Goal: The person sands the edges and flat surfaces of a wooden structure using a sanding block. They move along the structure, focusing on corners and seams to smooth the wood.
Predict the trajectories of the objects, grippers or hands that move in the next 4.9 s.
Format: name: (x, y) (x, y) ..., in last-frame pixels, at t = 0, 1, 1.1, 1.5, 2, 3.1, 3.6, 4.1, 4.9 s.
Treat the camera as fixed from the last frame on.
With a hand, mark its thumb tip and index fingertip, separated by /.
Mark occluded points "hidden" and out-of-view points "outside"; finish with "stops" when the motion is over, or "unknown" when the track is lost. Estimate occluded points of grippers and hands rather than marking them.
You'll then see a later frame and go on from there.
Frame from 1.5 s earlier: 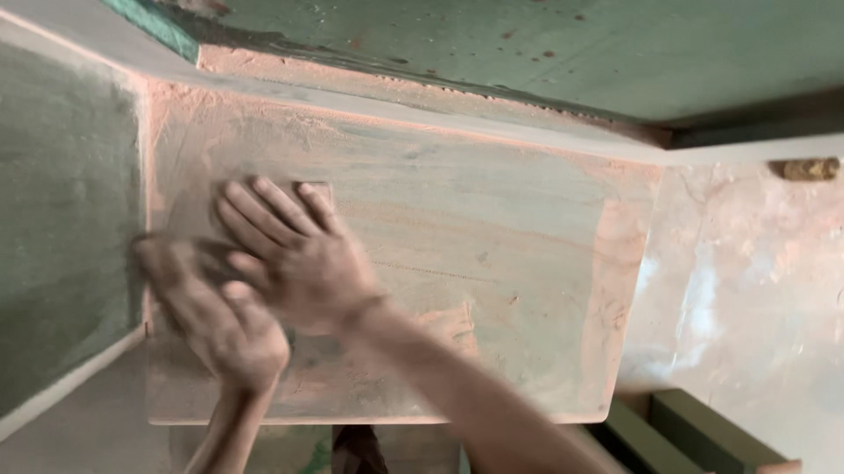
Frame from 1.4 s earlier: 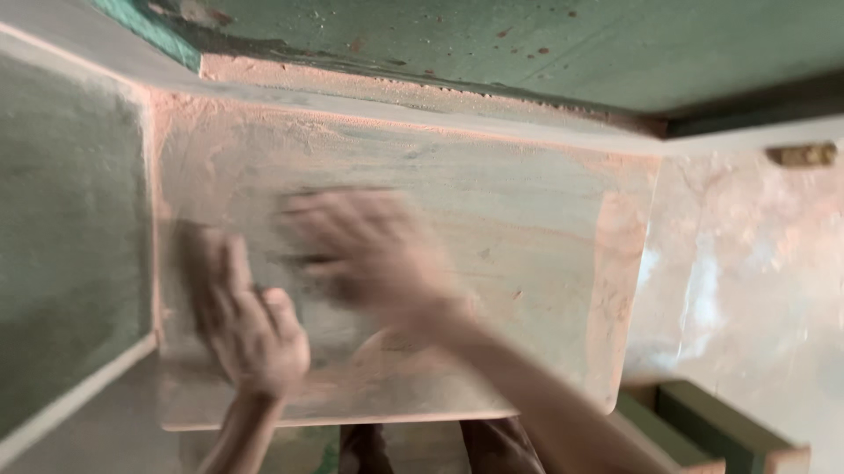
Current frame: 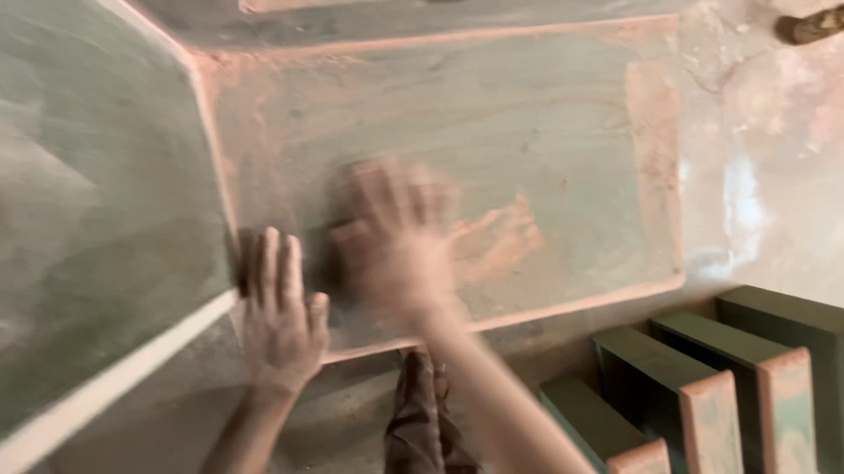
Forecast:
small sanding block: (380, 187) (527, 190) (381, 232) (518, 218) (500, 193) (423, 239) (412, 297) (439, 297) (296, 340)
left hand: (322, 289)/(289, 238) (317, 273)/(299, 227) (319, 272)/(299, 225) (315, 274)/(284, 223) (323, 279)/(272, 214) (311, 285)/(266, 209) (312, 278)/(276, 210) (297, 281)/(263, 210) (282, 400)/(268, 340)
right hand: (364, 235)/(371, 183) (482, 215)/(516, 171) (360, 285)/(358, 228) (484, 227)/(507, 192) (462, 216)/(482, 173) (389, 284)/(406, 238) (395, 345)/(385, 284) (414, 343)/(426, 286) (293, 420)/(249, 363)

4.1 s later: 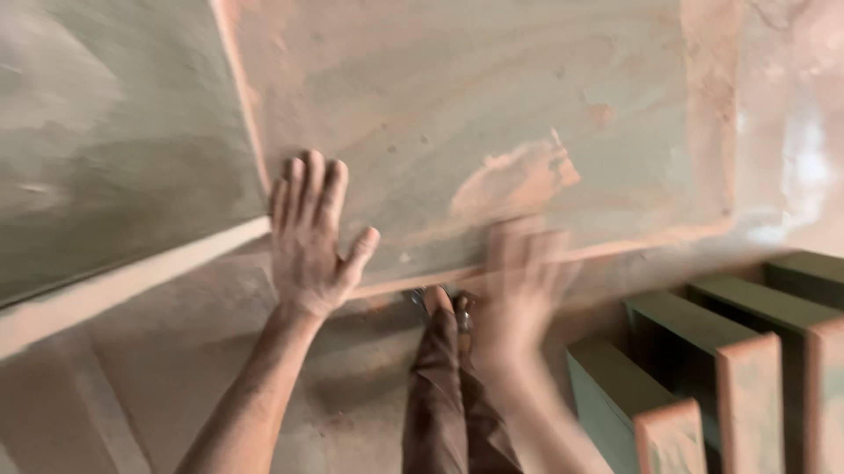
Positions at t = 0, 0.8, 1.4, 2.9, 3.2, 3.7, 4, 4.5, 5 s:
small sanding block: (518, 240) (374, 288) (432, 275) (400, 254) (517, 127) (498, 142) (491, 208) (442, 259) (439, 255)
left hand: (369, 226)/(330, 156) (366, 343)/(348, 287) (362, 194)/(357, 143) (415, 315)/(406, 264) (530, 201)/(527, 143) (529, 211)/(502, 144) (513, 271)/(494, 210) (479, 320)/(457, 246) (476, 303)/(451, 240)
right hand: (492, 289)/(504, 228) (378, 363)/(333, 309) (421, 320)/(405, 288) (597, 189)/(619, 159) (601, 187)/(621, 154) (607, 183)/(630, 147) (615, 184)/(637, 148) (616, 192)/(639, 157) (633, 194)/(631, 161)

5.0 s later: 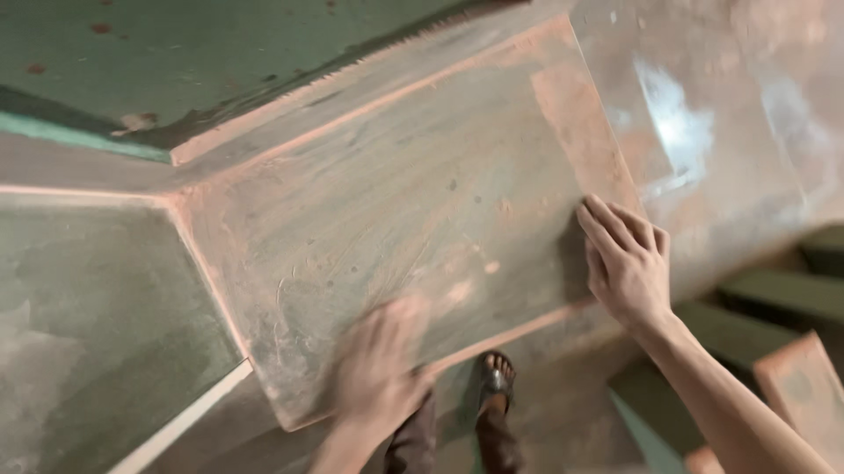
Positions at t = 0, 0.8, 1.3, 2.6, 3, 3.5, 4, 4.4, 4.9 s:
small sanding block: (402, 316) (471, 223) (383, 219) (604, 202) (565, 141) (594, 42) (643, 205) (610, 161) (612, 228)
left hand: (440, 362)/(414, 300) (518, 265)/(471, 226) (457, 227)/(408, 197) (635, 254)/(620, 198) (605, 194)/(614, 130) (609, 112)/(610, 43) (615, 220)/(614, 174) (570, 180)/(538, 134) (567, 157)/(531, 108)
right hand: (589, 243)/(584, 211) (696, 170)/(675, 184) (666, 161)/(658, 172) (695, 187)/(657, 190) (700, 302)/(673, 294) (654, 340)/(633, 331) (628, 267)/(647, 228) (575, 202)/(596, 149) (601, 260)/(616, 204)

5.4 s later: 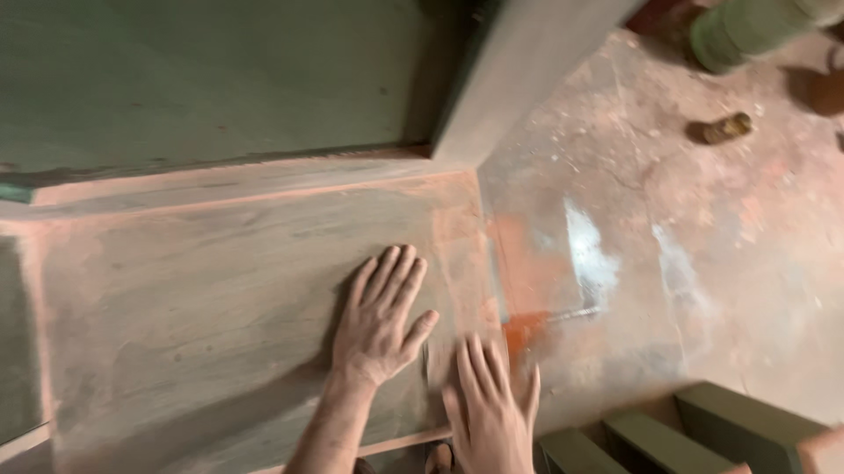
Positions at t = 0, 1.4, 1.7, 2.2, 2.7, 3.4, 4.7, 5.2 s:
small sanding block: (464, 358) (468, 278) (457, 216) (457, 214) (432, 219) (443, 232) (480, 229) (488, 213)
left hand: (433, 311)/(415, 256) (434, 309)/(408, 255) (434, 308)/(410, 255) (426, 308)/(401, 254) (423, 307)/(399, 251) (415, 292)/(400, 248) (424, 295)/(405, 250) (426, 289)/(408, 245)
right hand: (448, 390)/(467, 341) (450, 312)/(478, 262) (444, 252)/(472, 211) (432, 241)/(463, 200) (415, 260)/(424, 215) (428, 264)/(435, 219) (445, 277)/(477, 223) (452, 253)/(485, 205)

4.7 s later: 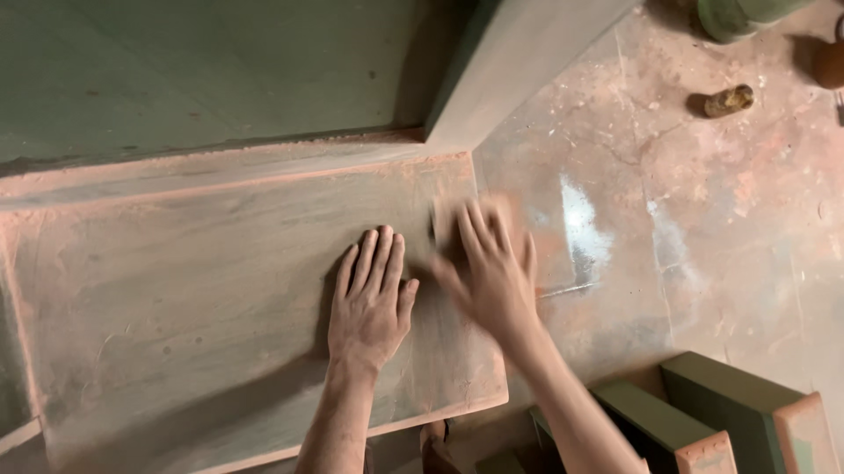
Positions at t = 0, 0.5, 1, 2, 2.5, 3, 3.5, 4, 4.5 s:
small sanding block: (471, 219) (478, 203) (477, 232) (482, 287) (488, 310) (499, 349) (501, 330) (487, 292) (473, 360)
right hand: (435, 266)/(469, 212) (442, 242)/(476, 194) (444, 275)/(475, 221) (466, 327)/(485, 275) (465, 346)/(486, 295) (472, 390)/(490, 333) (473, 369)/(494, 320) (466, 326)/(483, 282) (504, 417)/(475, 352)

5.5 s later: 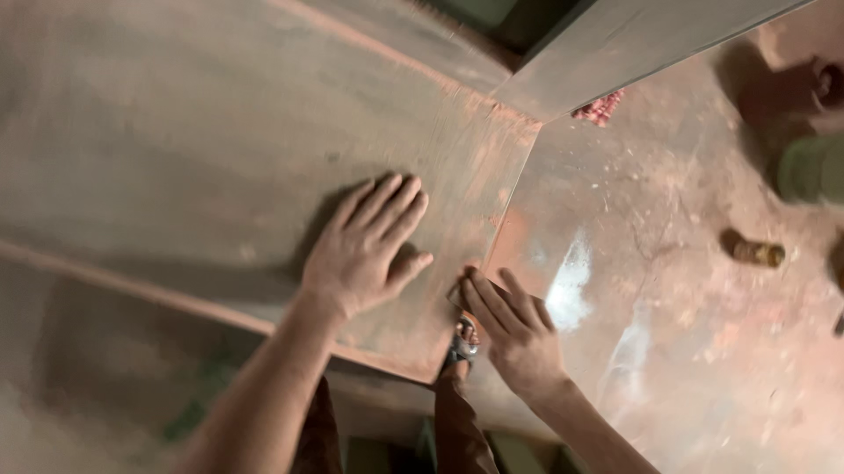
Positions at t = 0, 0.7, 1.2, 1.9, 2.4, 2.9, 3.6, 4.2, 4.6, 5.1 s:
small sanding block: (475, 292) (470, 291) (467, 258) (462, 255) (462, 228) (472, 219) (470, 266) (477, 206) (462, 263) (474, 213)
left hand: (422, 260)/(416, 197) (436, 319)/(395, 292) (410, 303)/(365, 284) (412, 297)/(365, 280) (418, 295)/(365, 280) (420, 296)/(367, 281) (424, 292)/(372, 277) (424, 295)/(372, 280) (419, 296)/(365, 283) (422, 299)/(369, 286)
right hand: (500, 318)/(468, 291) (502, 317)/(467, 306) (502, 273)/(467, 258) (501, 262)/(468, 235) (503, 247)/(463, 250) (520, 221)/(474, 225) (529, 235)/(481, 228) (541, 214)/(489, 206) (499, 288)/(459, 272) (519, 236)/(474, 217)

